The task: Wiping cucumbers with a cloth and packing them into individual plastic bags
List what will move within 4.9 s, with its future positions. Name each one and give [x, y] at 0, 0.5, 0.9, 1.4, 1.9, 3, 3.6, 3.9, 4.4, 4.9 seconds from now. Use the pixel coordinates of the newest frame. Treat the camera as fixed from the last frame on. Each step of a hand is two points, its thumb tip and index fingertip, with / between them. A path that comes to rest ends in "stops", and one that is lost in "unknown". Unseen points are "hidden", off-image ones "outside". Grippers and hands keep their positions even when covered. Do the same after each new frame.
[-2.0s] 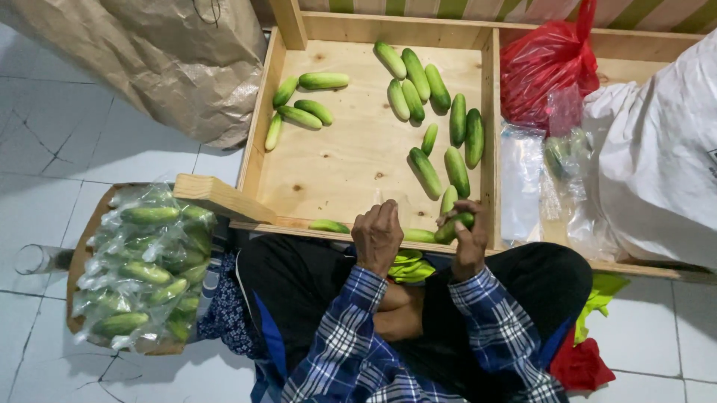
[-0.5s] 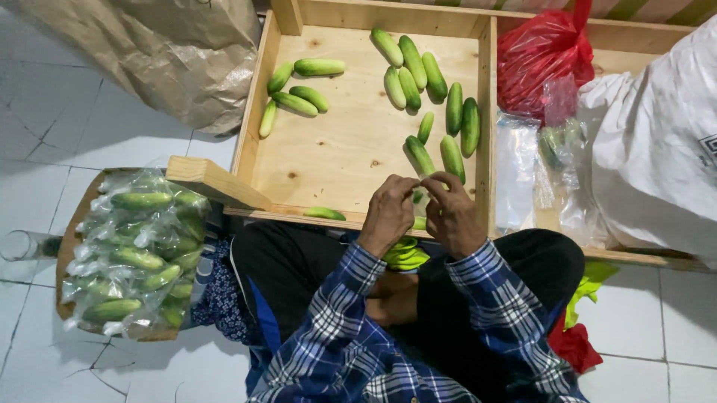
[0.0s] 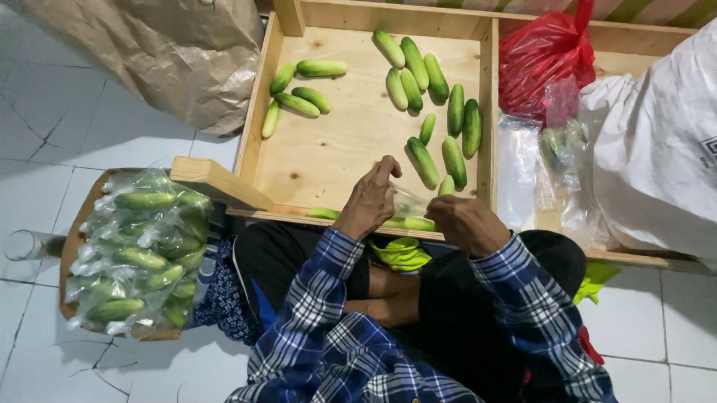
short green cucumber: [406, 208] hidden hidden hidden hidden [412, 215] [415, 216] [415, 219] [413, 222] [401, 225]
clear plastic bag: [409, 203] [416, 204] [414, 205] [416, 203] [422, 209] [415, 210] [419, 212] [419, 213] [416, 217] [405, 220]
left hand: [386, 191]/[398, 174] [407, 206]/[396, 201] [403, 200]/[402, 181] [407, 194]/[408, 192] [424, 196]/[425, 190] [418, 202]/[425, 193] [421, 202]/[424, 197] [425, 206]/[421, 197] [424, 206]/[421, 197] [418, 205]/[415, 191]
right hand: [434, 219]/[427, 217] [439, 208]/[438, 211] [444, 201]/[441, 194] [442, 197]/[439, 192] [434, 200]/[438, 195] [425, 206]/[432, 199] [429, 201]/[435, 194] [426, 206]/[431, 200] [423, 211]/[429, 200] [418, 213]/[424, 204]

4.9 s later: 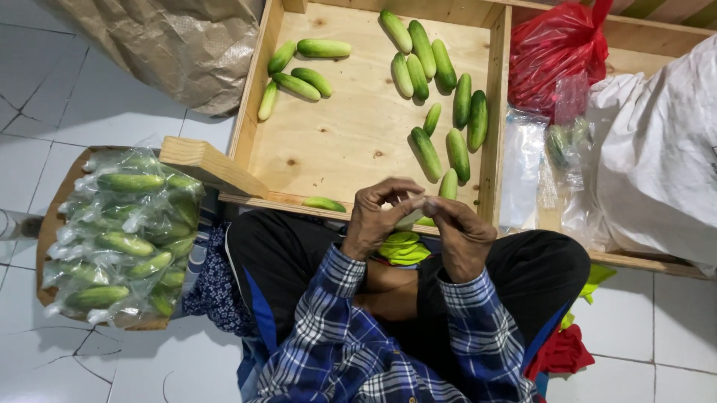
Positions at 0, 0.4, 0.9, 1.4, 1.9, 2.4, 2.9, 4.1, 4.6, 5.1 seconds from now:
short green cucumber: [408, 222] [407, 235] [399, 244] [395, 244] [402, 245] [400, 252] hidden [366, 209] [396, 181] [396, 214]
clear plastic bag: [412, 216] [412, 227] [405, 233] [401, 231] [404, 233] [405, 240] [421, 187] [372, 214] [393, 188] [394, 208]
left hand: [426, 202]/[424, 186] [428, 200]/[432, 213] [426, 205]/[437, 202] [418, 202]/[423, 193] [413, 194]/[415, 188] [421, 202]/[421, 198] [425, 186]/[430, 172] [387, 221]/[390, 215] [396, 209]/[400, 210] [381, 204]/[388, 199]
right hand: [425, 209]/[432, 200] [431, 209]/[435, 184] [434, 209]/[432, 185] [434, 210]/[439, 176] [442, 199]/[451, 172] [426, 207]/[431, 187] [419, 189]/[424, 174] [409, 242]/[410, 237] [400, 225]/[401, 219] [399, 195]/[396, 193]

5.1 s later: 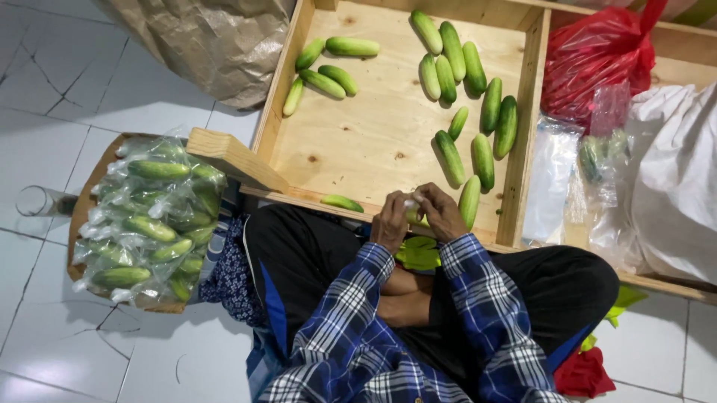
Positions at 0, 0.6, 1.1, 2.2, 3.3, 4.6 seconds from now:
right hand: [418, 195]/[415, 193] [408, 198]/[412, 197] [407, 204]/[403, 195] [406, 204]/[408, 198] [407, 197]/[408, 197] [411, 195]/[409, 189]

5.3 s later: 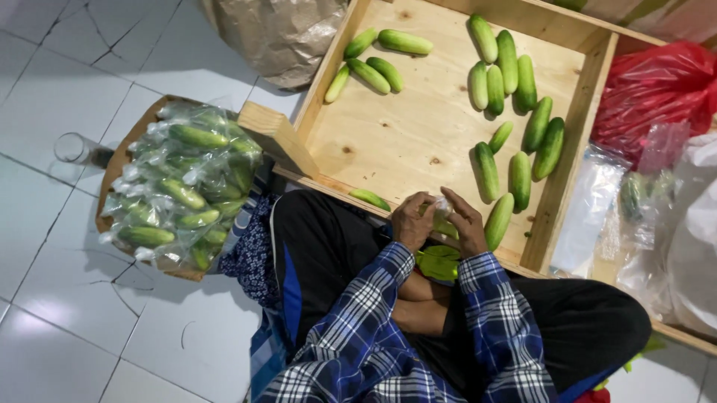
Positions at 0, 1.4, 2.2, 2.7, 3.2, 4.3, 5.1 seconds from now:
short green cucumber: hidden [228, 183] [194, 156] stops
clear plastic bag: [443, 210] [212, 178] [190, 153] stops
left hand: [436, 204]/[434, 200] [165, 172]/[167, 178] [160, 150]/[153, 152] [182, 175]/[166, 168] [310, 177]/[308, 167] [369, 136]/[369, 126] [385, 90]/[391, 65]
right hand: [444, 217]/[443, 190] [235, 180]/[247, 167] [223, 193]/[230, 169] [277, 193]/[278, 179] [329, 189]/[329, 178] [385, 138]/[388, 130] [393, 97]/[391, 79]

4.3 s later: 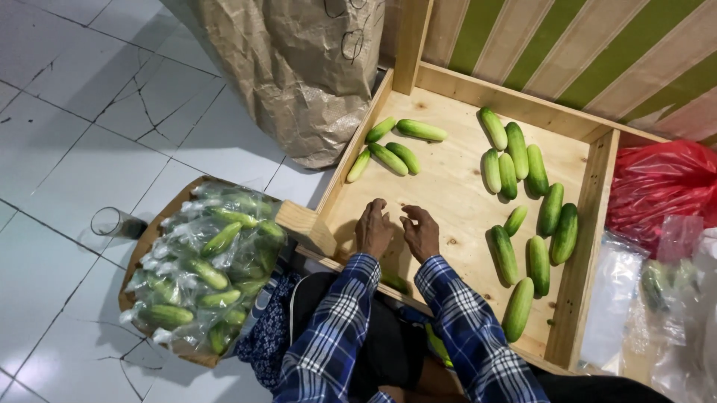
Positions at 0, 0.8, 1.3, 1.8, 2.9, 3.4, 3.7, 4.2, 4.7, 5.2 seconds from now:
green cucumber with pale tip: [404, 157] [408, 147] [415, 165] [436, 225] [457, 266] [463, 263] [470, 269] [461, 268] [458, 266] [456, 281]
green cucumber with pale tip: [388, 159] [386, 146] [391, 164] [411, 218] [425, 251] [427, 252] [428, 250] [428, 257] stops
small pale cucumber: [358, 165] [358, 165] [361, 168] [367, 194] stops
neon yellow-green cloth: [438, 345] [438, 345] [438, 345] [438, 345] [438, 345] [438, 345] [438, 345] [438, 345] [432, 330] [490, 328]
left hand: [386, 215]/[386, 207] [400, 171]/[406, 149] [407, 183]/[408, 168] [422, 248]/[430, 226] [445, 278]/[451, 255] [448, 280]/[457, 249] [451, 278]/[463, 256] [449, 281]/[449, 259] [451, 279]/[447, 258] [452, 285]/[444, 263]
right hand: [401, 217]/[404, 209] [407, 176]/[405, 159] [410, 191]/[410, 175] [432, 248]/[429, 236] [453, 281]/[470, 264] [467, 264]/[472, 255] [476, 265]/[475, 259] [442, 326]/[459, 321] [441, 341]/[444, 329] [498, 344]/[512, 331]

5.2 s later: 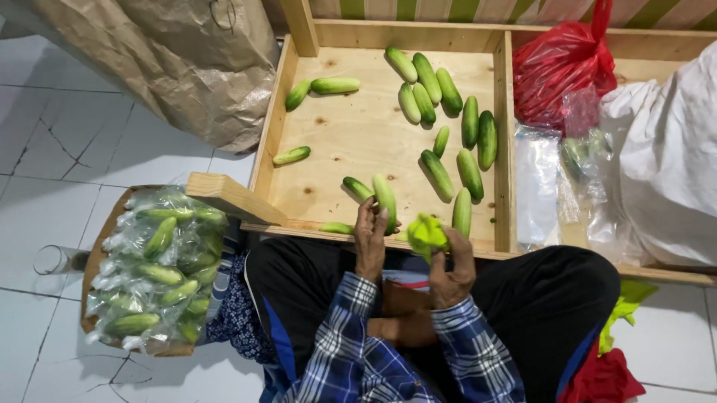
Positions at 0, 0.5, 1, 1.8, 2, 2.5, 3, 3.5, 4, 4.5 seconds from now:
green cucumber with pale tip: [385, 204] [420, 241] [421, 246] [422, 255] [421, 253] [424, 251] [428, 247] [411, 225] [397, 223] [430, 212]
neon yellow-green cloth: [427, 236] [434, 209] [442, 208] [439, 230] [449, 215] [439, 220] [443, 216] [428, 255] [420, 266] [446, 254]
left hand: [384, 210]/[378, 195] [405, 240]/[415, 219] [422, 244]/[415, 216] [421, 254]/[418, 240] [414, 242]/[423, 233] [410, 240]/[421, 227] [411, 234]/[435, 224] [405, 224]/[414, 212] [382, 214]/[400, 212] [424, 201]/[433, 203]
right hand: [439, 249]/[444, 231] [448, 216]/[447, 200] [453, 218]/[465, 200] [461, 245]/[463, 224] [462, 220]/[474, 203] [454, 228]/[462, 208] [452, 223]/[462, 204] [430, 270]/[432, 254] [425, 278]/[421, 258] [444, 267]/[446, 247]

